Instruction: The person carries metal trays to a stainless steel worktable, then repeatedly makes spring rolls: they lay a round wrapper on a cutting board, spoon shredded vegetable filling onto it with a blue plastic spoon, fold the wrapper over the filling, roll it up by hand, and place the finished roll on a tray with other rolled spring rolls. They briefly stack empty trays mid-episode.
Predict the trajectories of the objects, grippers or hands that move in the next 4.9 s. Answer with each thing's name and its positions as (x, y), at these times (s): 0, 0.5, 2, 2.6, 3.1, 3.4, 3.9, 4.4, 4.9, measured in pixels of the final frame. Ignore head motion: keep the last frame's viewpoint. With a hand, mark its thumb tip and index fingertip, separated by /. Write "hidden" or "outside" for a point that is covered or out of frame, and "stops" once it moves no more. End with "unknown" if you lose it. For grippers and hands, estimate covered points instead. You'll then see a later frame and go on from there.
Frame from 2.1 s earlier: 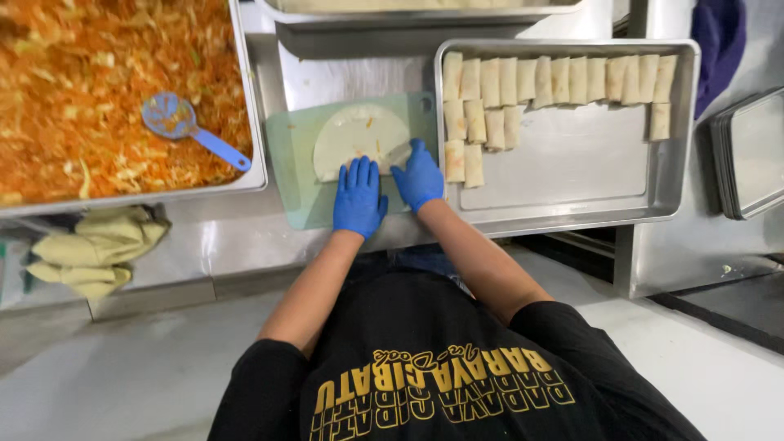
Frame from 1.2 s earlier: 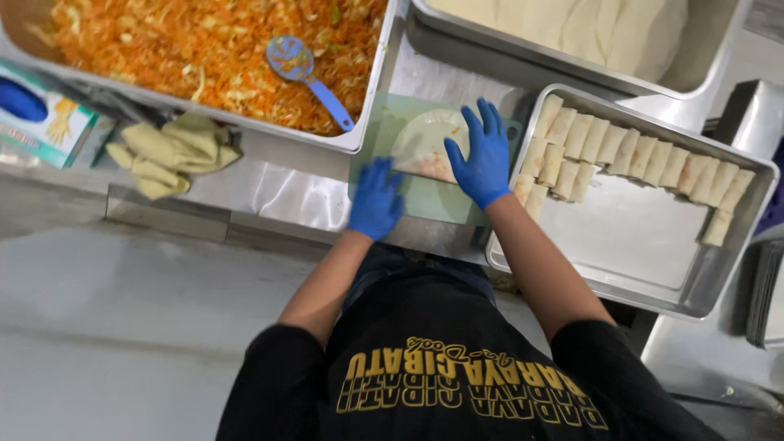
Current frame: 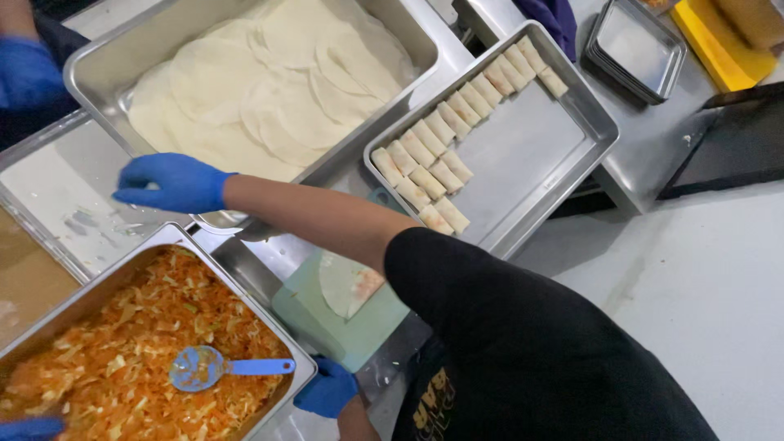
left hand: (316, 360)/(314, 368) (316, 341)/(319, 347) (393, 301)/(367, 294) (392, 288)/(359, 277) (397, 304)/(362, 295) (400, 303)/(370, 293) (394, 282)/(387, 273) (388, 287)/(380, 274) (356, 288)/(343, 290)
right hand: (123, 201)/(130, 198) (387, 230)/(372, 228) (381, 273)/(362, 242) (389, 259)/(374, 250) (367, 309)/(337, 285) (376, 246)/(372, 226) (391, 261)/(395, 262) (385, 272)/(394, 257) (384, 266)/(393, 253)

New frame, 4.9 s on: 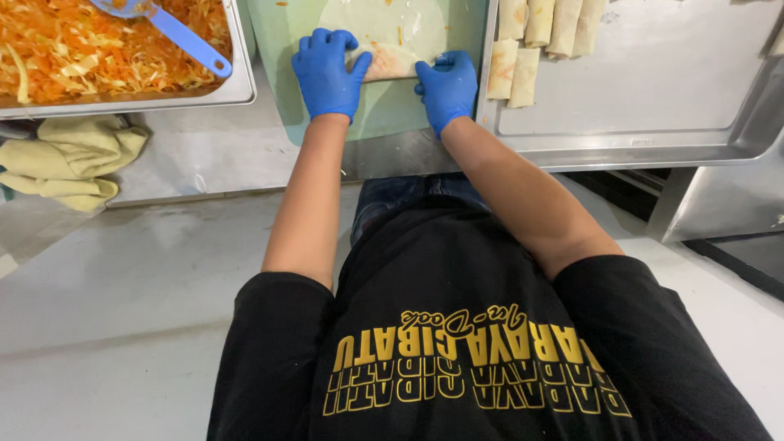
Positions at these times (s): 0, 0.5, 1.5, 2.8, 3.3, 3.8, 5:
filled spring roll wrapper: (387, 43) (380, 40) (376, 50) (364, 38) (363, 33) (367, 40) (373, 27)
left hand: (368, 57)/(353, 44) (402, 90)/(404, 58) (381, 82)/(381, 49) (387, 92)/(400, 69) (388, 95)/(403, 66) (335, 72)/(316, 69) (368, 77)/(364, 50)
right hand: (417, 62)/(438, 57) (417, 62)/(434, 46) (407, 72)/(408, 65) (405, 61)/outside (397, 29)/outside (363, 129)/(354, 72) (401, 96)/(370, 56)

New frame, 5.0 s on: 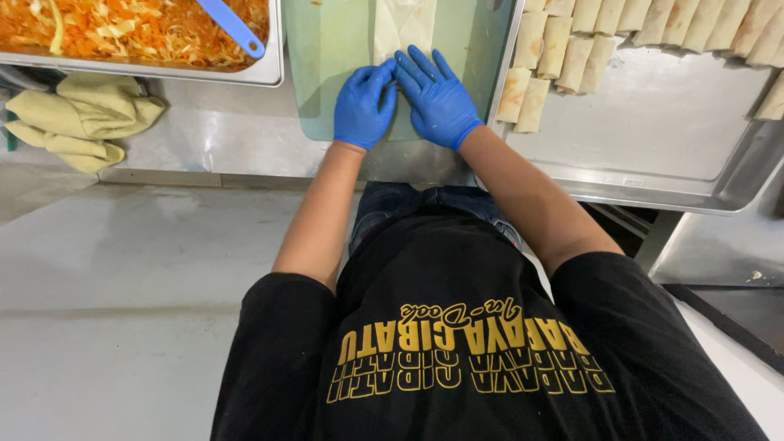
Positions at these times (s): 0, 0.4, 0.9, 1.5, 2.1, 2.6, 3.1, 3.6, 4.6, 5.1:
filled spring roll wrapper: (403, 37) (404, 50) (402, 53) (403, 50) (406, 53) (405, 47) (407, 48) (411, 32) (401, 43) (407, 45)
left hand: (392, 83)/(392, 56) (377, 94)/(392, 75) (378, 92)/(386, 74) (388, 86)/(391, 71) (395, 83)/(395, 67) (394, 62)/(389, 48) (380, 38)/(375, 27) (425, 65)/(419, 45) (415, 83)/(419, 64) (407, 89)/(416, 66)
right hand: (419, 106)/(396, 64) (410, 105)/(400, 68) (413, 98)/(397, 75) (410, 85)/(402, 69) (417, 92)/(417, 72) (421, 65)/(426, 42) (437, 50)/(435, 26) (416, 33)/(413, 17) (406, 49)/(403, 40) (429, 42)/(443, 16)

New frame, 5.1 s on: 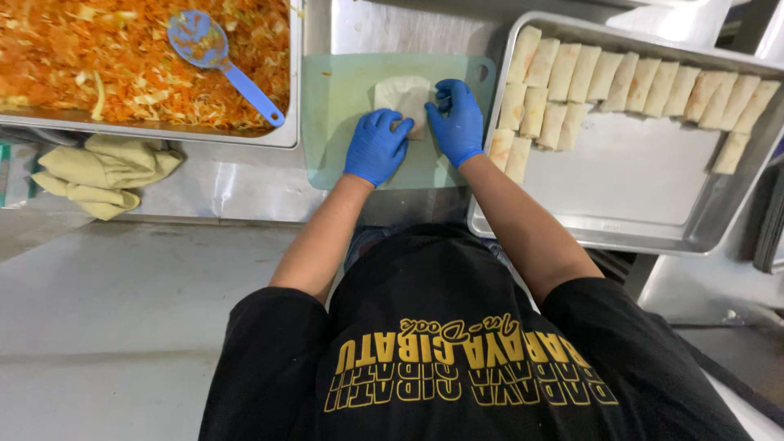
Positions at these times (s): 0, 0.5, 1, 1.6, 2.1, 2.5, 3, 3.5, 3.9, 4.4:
filled spring roll wrapper: (403, 105) (401, 107) (397, 106) (400, 108) (399, 111) (397, 111) (402, 140) (403, 136) (400, 133) (399, 117)
left hand: (403, 142)/(411, 123) (407, 141)/(411, 124) (406, 145)/(409, 130) (407, 140)/(409, 119) (392, 137)/(392, 122) (383, 145)/(387, 124) (390, 161)/(392, 148) (387, 133)/(380, 131) (387, 139)/(382, 126) (385, 118)/(380, 104)
right hand: (422, 103)/(434, 82) (417, 108)/(412, 100) (403, 119)/(399, 112) (436, 123)/(419, 97) (416, 149)/(413, 121) (415, 147)/(410, 129) (421, 161)/(414, 146) (418, 143)/(418, 126) (415, 153)/(415, 129) (414, 128)/(410, 107)

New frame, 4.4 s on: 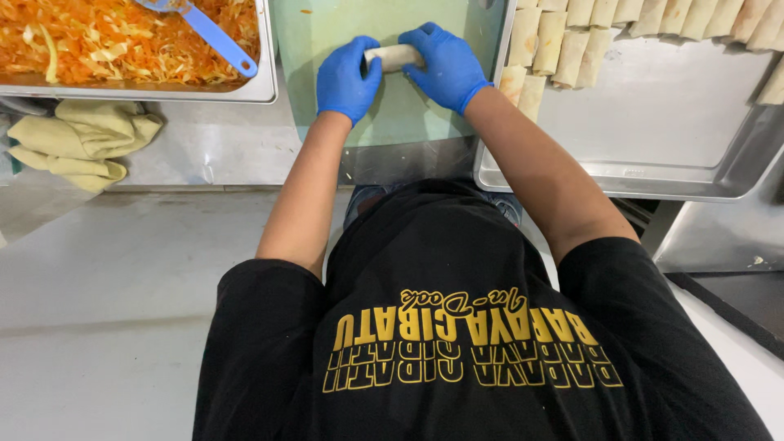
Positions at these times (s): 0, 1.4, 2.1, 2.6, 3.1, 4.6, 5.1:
filled spring roll wrapper: (393, 58) (405, 82) (312, 105) (275, 118) (235, 23) (466, 58) (456, 63)
left hand: (377, 61)/(371, 44) (396, 73)/(399, 56) (306, 104)/(298, 83) (286, 119)/(283, 94) (246, 28)/outside (463, 50)/outside (429, 9)/outside
right hand: (410, 71)/(405, 45) (416, 97)/(424, 76) unknown

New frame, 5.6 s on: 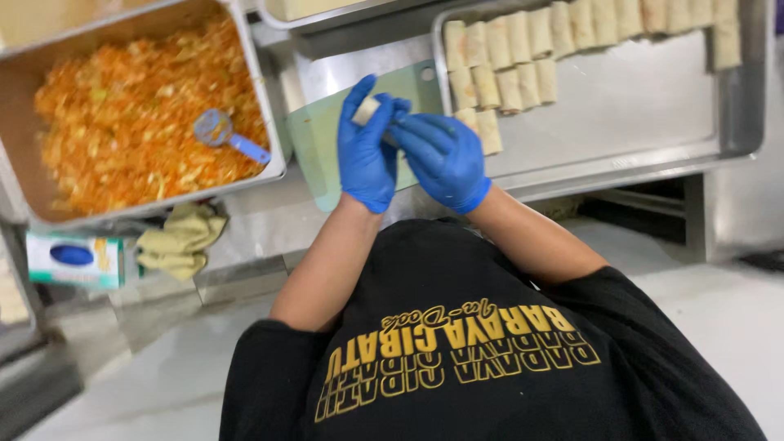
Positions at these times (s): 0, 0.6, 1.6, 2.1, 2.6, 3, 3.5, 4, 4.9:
filled spring roll wrapper: (375, 116) (498, 143) (507, 143) (514, 128) (514, 128) (514, 128) (514, 128) (514, 128) hidden
left hand: (384, 105)/(370, 78) (375, 153)/(379, 146) (380, 175)/(386, 172) (406, 195)/(409, 185) (470, 434)/(516, 405) (359, 400)/(378, 373) (271, 236)/(272, 239) (280, 269)/(282, 277) (302, 263)/(304, 267)
right hand: (409, 151)/(393, 131) (492, 150)/(496, 141) (499, 170)/(516, 134) (465, 162)/(469, 140) (424, 162)/(418, 154) (356, 136)/(350, 132) (370, 50)/(364, 47) outside outside

